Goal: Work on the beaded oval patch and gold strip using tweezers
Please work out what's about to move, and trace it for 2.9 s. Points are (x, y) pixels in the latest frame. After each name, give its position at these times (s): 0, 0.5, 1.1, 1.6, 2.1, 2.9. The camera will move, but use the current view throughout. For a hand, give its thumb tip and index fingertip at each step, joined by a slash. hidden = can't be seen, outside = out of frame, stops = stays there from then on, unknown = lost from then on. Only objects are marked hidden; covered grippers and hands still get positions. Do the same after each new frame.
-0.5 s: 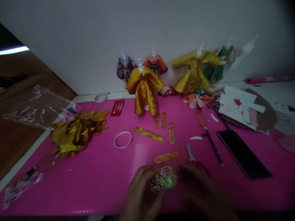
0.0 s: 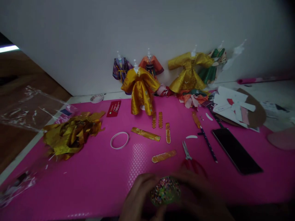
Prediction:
left hand: (154, 200)/(158, 180) (155, 204)/(163, 184) (164, 196)/(176, 186) (163, 195)/(176, 189) (158, 198)/(176, 187) (165, 208)/(168, 187)
right hand: (174, 199)/(170, 176) (174, 199)/(166, 177) (173, 202)/(164, 172) (173, 203)/(164, 172) (171, 203)/(164, 173) (169, 206)/(161, 180)

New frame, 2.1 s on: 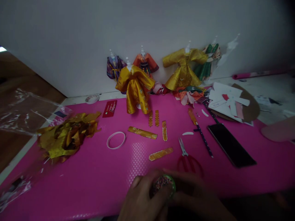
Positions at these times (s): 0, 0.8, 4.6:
green oval tray of colorful beads: (163, 187) (160, 192) (160, 188)
left hand: (155, 196)/(172, 184) (162, 205)/(164, 185) (153, 196)/(158, 186)
right hand: (166, 200)/(159, 171) (165, 203)/(157, 178) (165, 200)/(164, 176)

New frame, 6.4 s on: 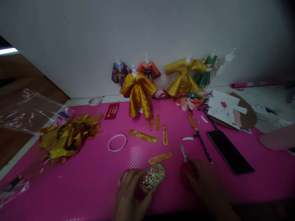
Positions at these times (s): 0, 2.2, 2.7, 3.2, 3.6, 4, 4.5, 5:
green oval tray of colorful beads: (153, 178) (147, 182) (149, 182) (150, 181) (150, 181) (150, 180) (150, 180) (139, 174)
red-handled scissors: (186, 161) (172, 186) (172, 185) (171, 184) (172, 184) (171, 184) (172, 184) (163, 183)
left hand: (148, 184)/(147, 173) (143, 188)/(144, 177) (145, 189)/(146, 177) (147, 189)/(146, 176) (146, 189)/(146, 177) (146, 186)/(146, 175) (145, 187)/(146, 175) (136, 179)/(134, 169)
right hand: (186, 167)/(185, 160) (190, 195)/(171, 186) unknown

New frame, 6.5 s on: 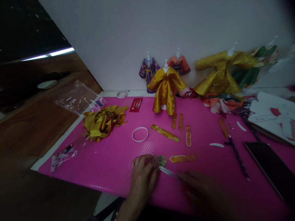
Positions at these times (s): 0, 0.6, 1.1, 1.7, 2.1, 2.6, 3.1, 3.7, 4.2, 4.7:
green oval tray of colorful beads: (158, 163) (159, 164) (154, 156) stops
red-handled scissors: (179, 177) (185, 176) (193, 178) (201, 179) (201, 179) (193, 174) stops
left hand: (155, 167)/(159, 166) (156, 168)/(158, 163) (153, 162)/(155, 155) (168, 154)/(169, 158) (167, 159)/(169, 161) (178, 179)/(175, 166) stops
right hand: (189, 188)/(174, 176) (196, 186)/(181, 175) (205, 186)/(189, 177) (214, 190)/(196, 176) (213, 190)/(196, 176) (202, 180)/(189, 174) (201, 179)/(188, 173) stops

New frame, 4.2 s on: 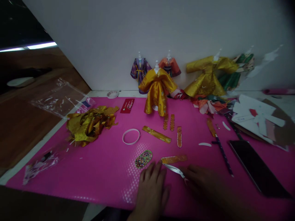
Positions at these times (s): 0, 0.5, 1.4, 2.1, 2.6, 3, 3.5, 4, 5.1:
green oval tray of colorful beads: (144, 159) (144, 159) (144, 159) (144, 159) (145, 159) (145, 159) (145, 159) (145, 162) (143, 165)
red-handled scissors: (183, 174) (182, 175) (184, 173) (170, 172) (162, 169) (165, 170) (168, 173) (173, 177) (176, 179)
left hand: (168, 182)/(166, 169) (169, 182)/(166, 170) (166, 182)/(166, 172) (140, 171)/(144, 164) (141, 170)/(146, 161) (140, 168)/(143, 160) (140, 162)/(142, 162) (141, 170)/(145, 161) (143, 171)/(146, 163)
right hand: (190, 178)/(179, 173) (190, 178)/(179, 174) (193, 178)/(180, 172) (178, 177)/(166, 169) (169, 171)/(159, 168) (172, 174)/(160, 166) (177, 179)/(165, 170) (184, 186)/(170, 175) (187, 189)/(173, 177)

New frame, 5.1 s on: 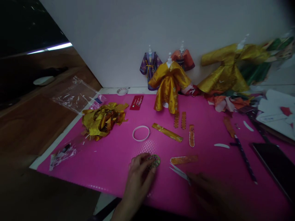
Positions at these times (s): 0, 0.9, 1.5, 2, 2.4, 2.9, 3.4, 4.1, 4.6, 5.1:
red-handled scissors: (188, 179) (171, 176) stops
left hand: (154, 168)/(156, 160) (136, 164)/(149, 162) (139, 165)/(152, 162) stops
right hand: (200, 190)/(184, 176) (182, 186)/(168, 172) (183, 186)/(170, 172) stops

